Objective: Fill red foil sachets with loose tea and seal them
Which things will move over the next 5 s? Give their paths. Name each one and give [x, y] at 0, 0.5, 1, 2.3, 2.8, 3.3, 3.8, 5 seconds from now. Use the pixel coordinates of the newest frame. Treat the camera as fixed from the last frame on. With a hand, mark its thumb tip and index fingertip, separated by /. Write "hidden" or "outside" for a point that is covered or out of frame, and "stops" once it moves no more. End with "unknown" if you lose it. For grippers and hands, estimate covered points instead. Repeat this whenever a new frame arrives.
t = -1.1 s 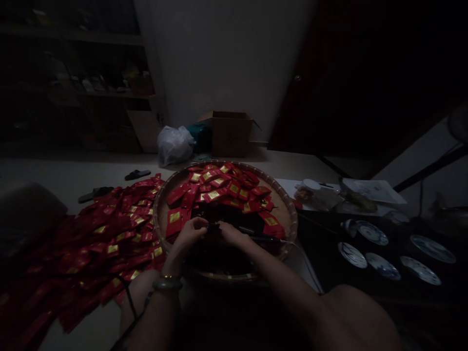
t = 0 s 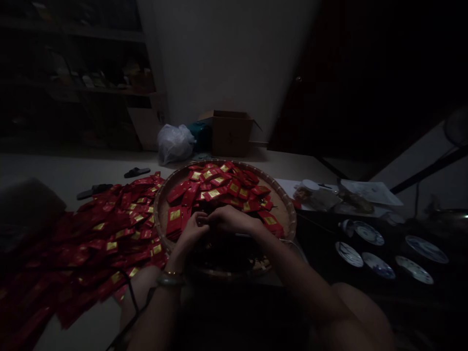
red foil sachet with gold label: [208, 238] [208, 238] [210, 240] [216, 241] [215, 229] [213, 234] [213, 235] [210, 241]
left hand: [209, 227]/[207, 217] [208, 226]/[206, 217] [217, 230]/[213, 221] [218, 220]/[216, 221] [225, 233]/[224, 225] [211, 212]/[221, 221] [215, 216]/[221, 220] [218, 222]/[223, 230]

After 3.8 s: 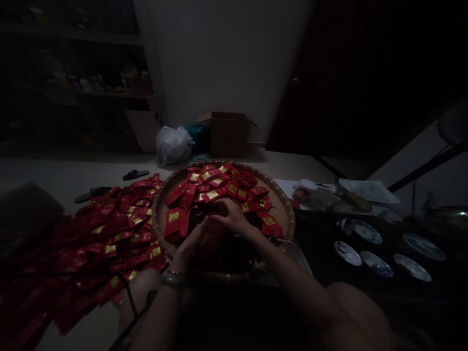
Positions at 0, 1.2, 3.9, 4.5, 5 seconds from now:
black clamp heat sealer: [259, 239] [259, 239] [240, 220] [242, 221] [258, 223]
left hand: [214, 217]/[220, 222] [217, 223]/[222, 231] unknown
right hand: [211, 217]/[213, 208] [206, 218]/[205, 220] [220, 216]/[216, 210] [222, 220]/[220, 216] [240, 224]/[238, 215]

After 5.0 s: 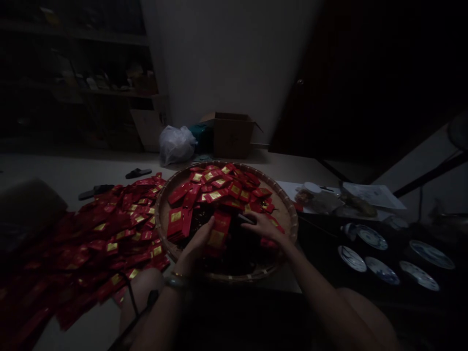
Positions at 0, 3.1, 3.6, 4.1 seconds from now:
red foil sachet with gold label: hidden hidden [192, 222] [205, 227]
right hand: [242, 225]/[240, 216] [262, 233]/[259, 218] [206, 238]/[198, 229] [210, 225]/[203, 219]

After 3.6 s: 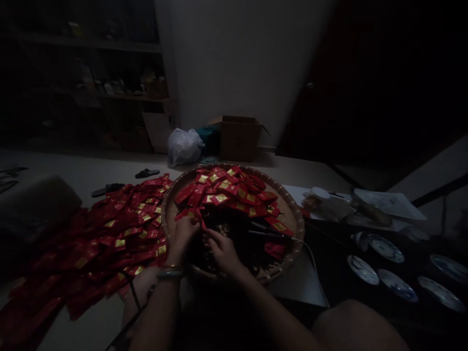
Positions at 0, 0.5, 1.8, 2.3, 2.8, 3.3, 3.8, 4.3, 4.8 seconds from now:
red foil sachet with gold label: [197, 222] [210, 228] [222, 227] [224, 232] [219, 240] [219, 234] [216, 235] [215, 234] [220, 229]
left hand: [197, 224]/[199, 225] [210, 222]/[211, 206] [223, 233]/[223, 212] [216, 221]/[219, 219] [227, 227]/[226, 236] [221, 219]/[218, 231] [218, 220]/[220, 229] [216, 219]/[217, 229] [218, 214]/[213, 226]
right hand: [210, 238]/[203, 229] [215, 226]/[208, 220] [220, 226]/[212, 227] [221, 233]/[219, 237] [215, 242]/[226, 250] [233, 223]/[226, 219] [227, 263]/[229, 229] [224, 253]/[219, 238] [237, 222]/[231, 211]

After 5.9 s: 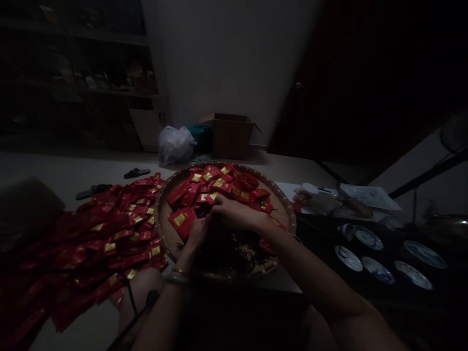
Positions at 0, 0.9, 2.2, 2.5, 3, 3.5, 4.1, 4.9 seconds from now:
red foil sachet with gold label: [212, 230] [210, 231] [215, 237] [215, 232] [215, 225] [214, 230] [222, 226] [220, 232]
left hand: [212, 213]/[210, 228] [204, 210]/[209, 225] [218, 220]/[217, 221] [213, 215]/[210, 218] [225, 230]/[221, 224] [224, 228]/[221, 218] [226, 251]/[226, 241] [222, 223]/[223, 219]
right hand: [220, 219]/[212, 219] [210, 230]/[207, 216] [214, 220]/[226, 225] [212, 213]/[216, 206] [217, 203]/[222, 208] [215, 215]/[222, 215] [219, 211]/[235, 216] [221, 220]/[226, 213]

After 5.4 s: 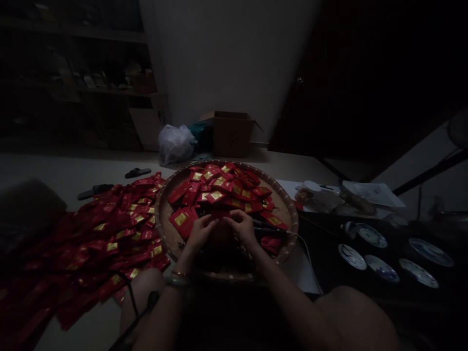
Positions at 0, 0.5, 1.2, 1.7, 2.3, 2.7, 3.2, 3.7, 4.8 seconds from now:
red foil sachet with gold label: [221, 232] [221, 232] [217, 237] [211, 228] [214, 228] [216, 235] [218, 234] [223, 233] [224, 233]
black clamp heat sealer: [267, 230] [267, 230] [267, 230] [264, 228] [250, 218] [232, 221] [234, 221] [243, 210] [245, 210]
left hand: [221, 220]/[221, 216] [220, 220]/[223, 218] [225, 228]/[224, 223] [225, 227]/[221, 222] [227, 231]/[223, 226] [229, 235]/[227, 227] [230, 236]/[228, 228] [223, 253]/[224, 247] [223, 253]/[225, 248]
right hand: [223, 218]/[228, 217] [224, 216]/[227, 218] [220, 218]/[222, 220] [258, 233]/[254, 220] [242, 223]/[239, 209] [224, 224]/[219, 217] [227, 225]/[221, 215] [234, 214]/[230, 210] [237, 214]/[231, 209]

